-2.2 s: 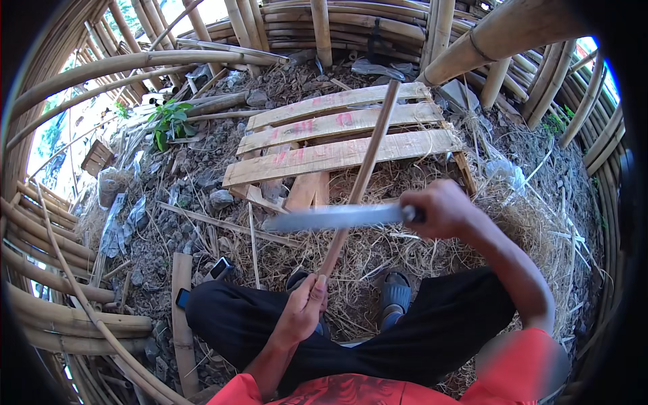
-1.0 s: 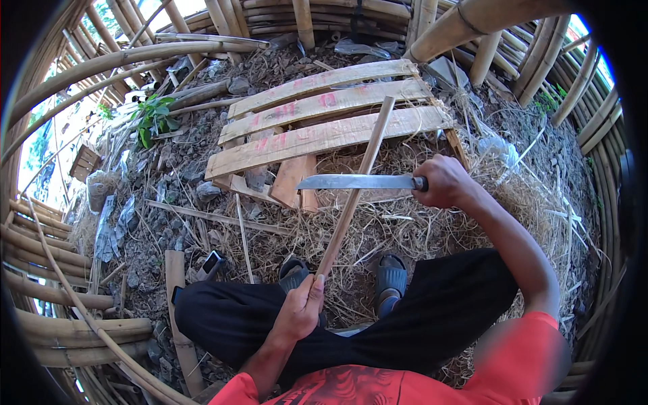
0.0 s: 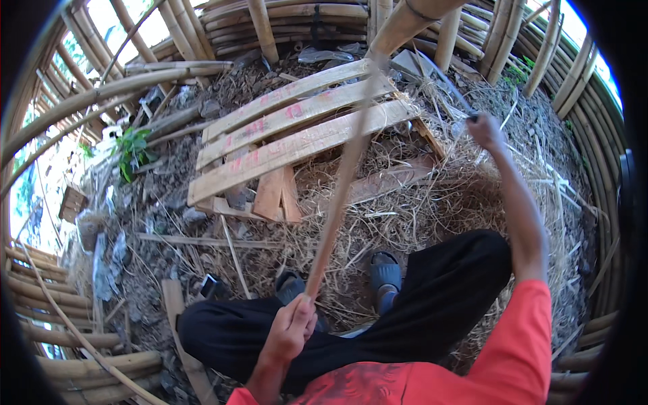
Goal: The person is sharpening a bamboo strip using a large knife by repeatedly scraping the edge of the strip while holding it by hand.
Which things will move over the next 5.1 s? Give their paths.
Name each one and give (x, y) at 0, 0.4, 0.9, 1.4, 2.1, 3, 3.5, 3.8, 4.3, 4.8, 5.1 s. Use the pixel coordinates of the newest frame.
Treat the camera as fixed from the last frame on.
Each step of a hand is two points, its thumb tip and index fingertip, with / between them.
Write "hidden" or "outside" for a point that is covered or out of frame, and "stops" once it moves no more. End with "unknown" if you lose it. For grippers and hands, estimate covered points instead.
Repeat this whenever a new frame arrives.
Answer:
thin bamboo strip: (334, 218) (316, 212) (328, 208) (319, 203) (327, 208) (366, 211) (348, 209) (349, 212) (350, 221) (348, 221) (345, 212)
large knife with black handle: (451, 86) (407, 113) (312, 267) (322, 233) (320, 255) (447, 93) (417, 122) (349, 179) (380, 127) (359, 197) (412, 114)
left hand: (307, 292)/(310, 311) (309, 275)/(316, 289) (309, 267)/(321, 290) (306, 271)/(318, 295) (314, 279)/(324, 296) (330, 287)/(335, 301) (331, 274)/(334, 278) (330, 280)/(333, 288) (332, 281)/(334, 293) (327, 286)/(331, 294) (326, 282)/(331, 289)
right hand: (466, 120)/(472, 130) (438, 142)/(448, 145) (366, 248)/(374, 233) (376, 212)/(376, 206) (374, 227)/(378, 221) (445, 114)/(454, 122) (417, 141)/(428, 143) (401, 173)/(408, 174) (424, 141)/(429, 144) (405, 169)/(413, 170) (427, 136)/(438, 144)

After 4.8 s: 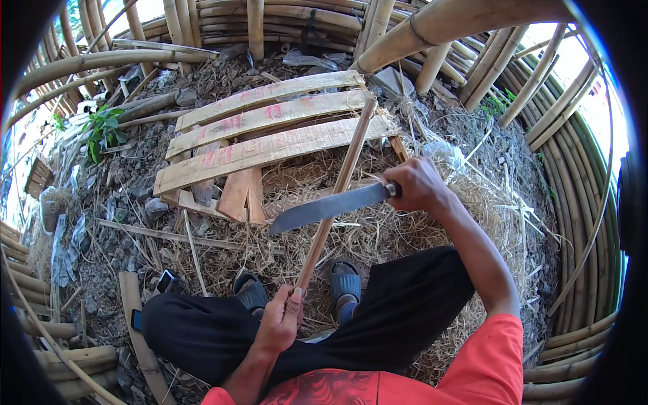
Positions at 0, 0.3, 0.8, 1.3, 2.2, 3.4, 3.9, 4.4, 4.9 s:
large knife with black handle: (336, 205) (400, 129) (317, 213) (338, 167) (396, 138) (369, 115) (369, 111) (382, 104) (393, 100)
left hand: (298, 291)/(300, 300) (297, 287)/(301, 294) (305, 286)/(307, 280) (303, 293)/(300, 283) (305, 290)/(307, 286) (298, 294)/(301, 307) stops
right hand: (386, 182)/(393, 184) (411, 153)/(421, 162) (372, 208)/(377, 201) (382, 185)/(384, 187) (393, 164)/(402, 174) (406, 155)/(410, 162) (407, 139)/(413, 150) (416, 143)/(424, 153) (408, 144)/(417, 155)

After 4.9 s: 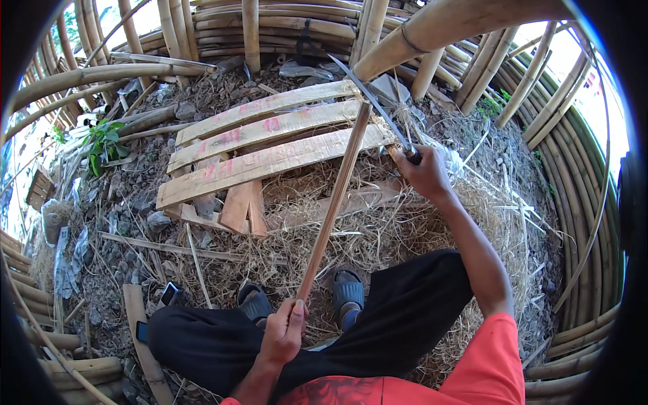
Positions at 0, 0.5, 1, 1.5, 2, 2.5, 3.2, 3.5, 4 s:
thin bamboo strip: (325, 233) (306, 224) (304, 232) (301, 233) (309, 243) (308, 236) (309, 242) (350, 239) (306, 225)
large knife with black handle: (381, 109) (284, 298) (278, 314) (280, 309) (319, 162) (283, 282) (332, 152) (362, 151) (334, 164)
left hand: (299, 302)/(304, 315) (279, 292)/(293, 306) (284, 287)/(298, 307) (284, 286)/(296, 309) (281, 291)/(292, 315) (285, 291)/(295, 316) (286, 300)/(294, 324) (307, 306)/(311, 332) (279, 285)/(291, 312)
right hand: (397, 151)/(407, 162) (339, 270)/(341, 258) (330, 276)/(335, 270) (333, 278)/(338, 262) (365, 177)/(366, 180) (342, 253)/(345, 246) (380, 174)/(386, 176) (395, 177)/(404, 181) (374, 190)/(384, 189)

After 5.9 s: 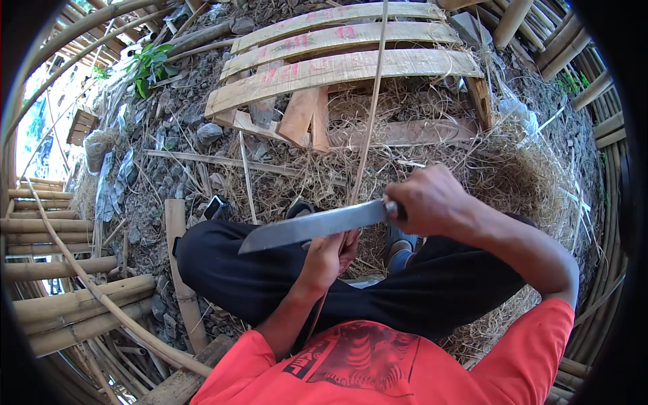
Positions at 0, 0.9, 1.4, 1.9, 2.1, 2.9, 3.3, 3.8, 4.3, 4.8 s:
thin bamboo strip: (364, 152) (351, 147) (361, 158) (356, 145) (358, 145) (376, 153) (380, 152) (383, 154) (398, 149) (373, 138)
large knife with black handle: (319, 224) (346, 172) (414, 69) (351, 188) (381, 83) (433, 55) (402, 98) (404, 84) (427, 74) (351, 173)
left hand: (336, 212)/(347, 239) (328, 210)/(337, 239) (333, 222)/(343, 249) (329, 214)/(341, 244) (326, 217)/(339, 246) (345, 222)/(351, 250) (351, 219)/(353, 246) (352, 221)/(351, 249) (359, 228)/(362, 250) (342, 187)/(354, 215)
right hand: (401, 204)/(405, 197) (420, 166)/(425, 159) (457, 105)/(459, 110) (431, 170)/(434, 164) (452, 114)/(454, 113) (478, 101)/(481, 112) (472, 126)/(472, 129) (462, 116)/(463, 120) (472, 112)/(477, 118) (424, 171)/(427, 163)

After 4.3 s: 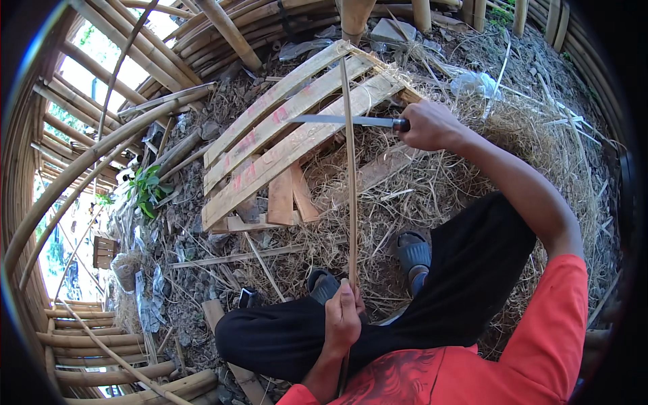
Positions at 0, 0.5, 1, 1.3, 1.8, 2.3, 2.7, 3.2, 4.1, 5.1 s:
thin bamboo strip: (352, 202) (326, 204) (315, 201) (324, 204) (324, 208) (339, 208) (350, 207) (364, 206) (335, 210) (343, 223)
large knife with black handle: (352, 120) (324, 238) (318, 217) (323, 182) (316, 188) (326, 167) (358, 95) (334, 115) (319, 209) (348, 97)
left hand: (343, 281)/(357, 297) (317, 254)/(337, 272) (313, 254)/(334, 271) (317, 255)/(337, 271) (319, 257)/(339, 274) (329, 263)/(348, 283) (337, 262)/(353, 282) (348, 272)/(361, 290) (327, 266)/(345, 285) (329, 279)/(346, 299)
right hand: (407, 128)/(416, 129) (383, 209)/(383, 201) (376, 191)/(379, 184) (382, 161)/(389, 158) (376, 173)/(376, 170) (386, 143)/(388, 140) (409, 97)/(416, 100) (395, 96)/(399, 97) (382, 181)/(385, 173) (401, 104)/(407, 108)

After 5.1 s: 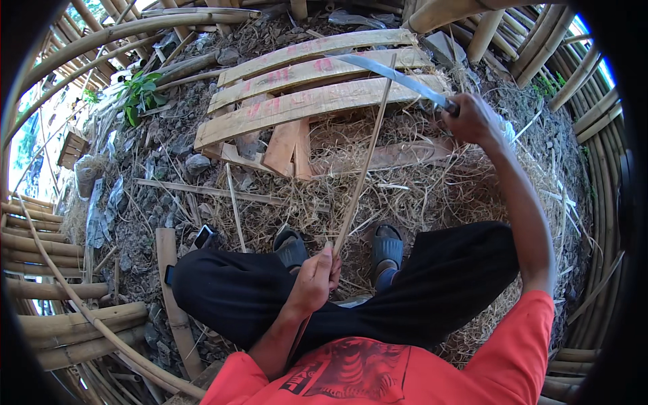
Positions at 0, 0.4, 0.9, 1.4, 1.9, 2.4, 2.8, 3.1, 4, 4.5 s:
thin bamboo strip: (357, 190) (370, 196) (369, 184) (356, 190) (345, 179) (340, 173) (346, 175) (342, 179) (343, 169) (341, 172)
large knife with black handle: (402, 79) (405, 65) (460, 72) (402, 68) (362, 101) (335, 137) (348, 112) (330, 145) (318, 174) (325, 129)
left hand: (325, 242)/(333, 268) (336, 246)/(340, 272) (333, 238)/(340, 267) (327, 230)/(345, 250) (320, 230)/(336, 253) (318, 223)/(334, 245) (320, 221)/(335, 244) (319, 224)/(332, 244) (320, 222)/(335, 241) (319, 217)/(335, 240)
right hand: (447, 109)/(449, 115) (447, 96)/(451, 102) (459, 93)/(465, 102) (424, 97)/(427, 119) (397, 116)/(407, 146) (374, 146)/(384, 166) (373, 142)/(383, 166) (367, 161)/(384, 184) (358, 182)/(377, 199) (364, 153)/(372, 182)

